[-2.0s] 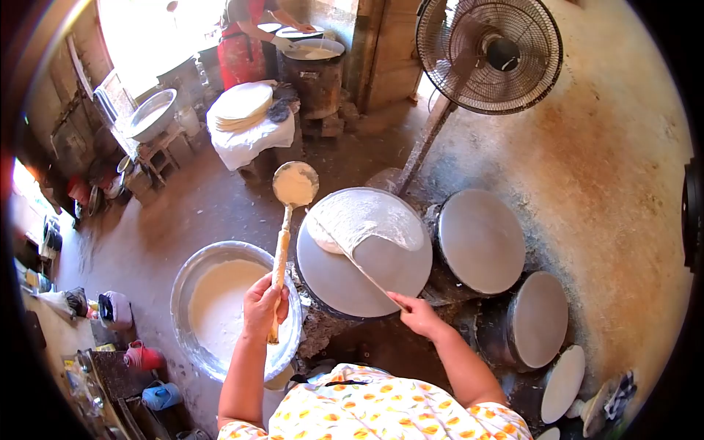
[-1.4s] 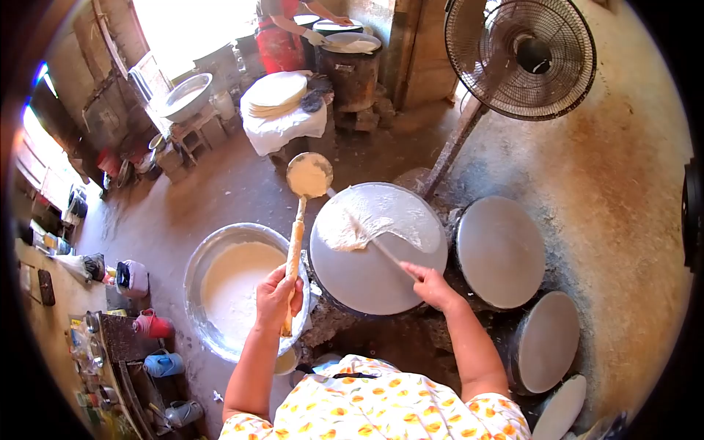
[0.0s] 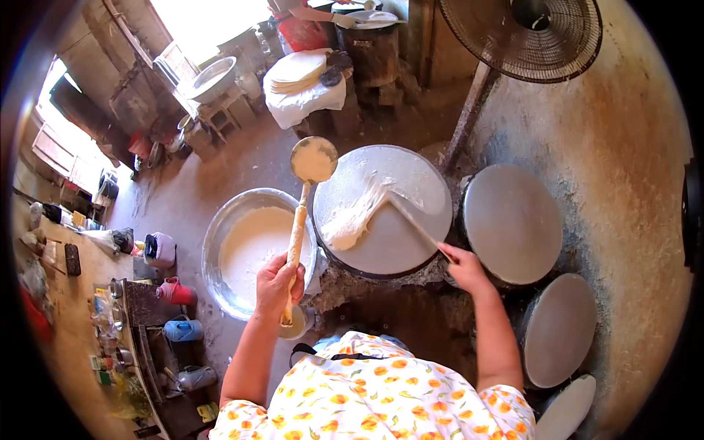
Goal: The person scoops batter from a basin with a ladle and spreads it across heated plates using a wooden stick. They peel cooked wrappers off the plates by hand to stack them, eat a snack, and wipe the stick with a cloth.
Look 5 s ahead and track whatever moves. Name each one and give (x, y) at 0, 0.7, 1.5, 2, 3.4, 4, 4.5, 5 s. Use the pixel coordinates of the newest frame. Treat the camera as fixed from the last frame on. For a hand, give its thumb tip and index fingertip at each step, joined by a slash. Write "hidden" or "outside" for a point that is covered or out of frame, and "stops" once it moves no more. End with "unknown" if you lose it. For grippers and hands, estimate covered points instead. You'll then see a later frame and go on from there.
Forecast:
metal ladle with wooden handle: (300, 214) (268, 233) (275, 246) (306, 228) (303, 228) (315, 226) (316, 255) (273, 262)
flat wooden spreading stick: (418, 227) (385, 295) (401, 289) (412, 280) (439, 248) (400, 228) (371, 262) (394, 239)
left hand: (293, 261)/(301, 263) (253, 277)/(264, 271) (259, 285)/(264, 292) (283, 270)/(288, 279) (282, 270)/(288, 275) (299, 259)/(300, 267) (304, 283)/(304, 290) (241, 299)/(261, 297)
right hand: (453, 268)/(439, 247) (402, 346)/(390, 328) (391, 349)/(391, 330) (419, 329)/(413, 312) (427, 307)/(431, 282) (417, 289)/(412, 263) (385, 321)/(383, 295) (393, 299)/(396, 270)

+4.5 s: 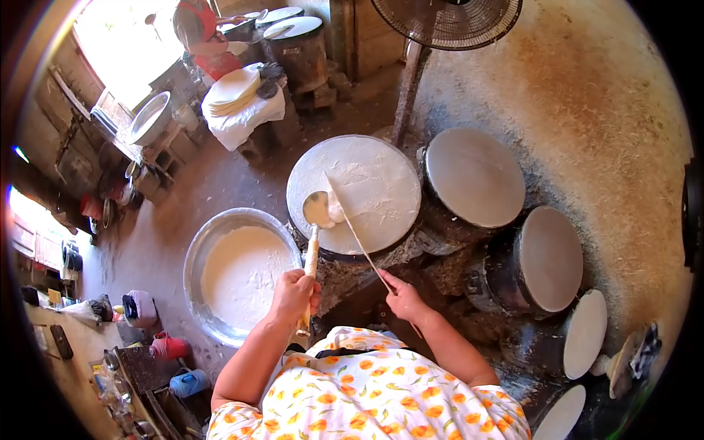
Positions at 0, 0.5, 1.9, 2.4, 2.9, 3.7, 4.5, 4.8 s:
metal ladle with wooden handle: (312, 247) (275, 263) (201, 288) (136, 314) (175, 331) (325, 196) (502, 163) (514, 121)
flat wooden spreading stick: (361, 244) (379, 214) (366, 215) (340, 230) (319, 241) (393, 211) (525, 218) (523, 217)
left hand: (308, 278)/(310, 285) (254, 312)/(272, 304) (202, 314)/(209, 309) (154, 354)/(160, 355) (186, 367)/(192, 359) (318, 247)/(319, 259) (482, 181)/(486, 166) (491, 146)/(498, 129)
right hand: (392, 295)/(381, 271) (395, 269)/(389, 241) (407, 274)/(395, 249) (390, 288)/(375, 265) (375, 299)/(356, 276) (438, 295)/(431, 271) (524, 284)/(530, 261) (515, 284)/(525, 262)

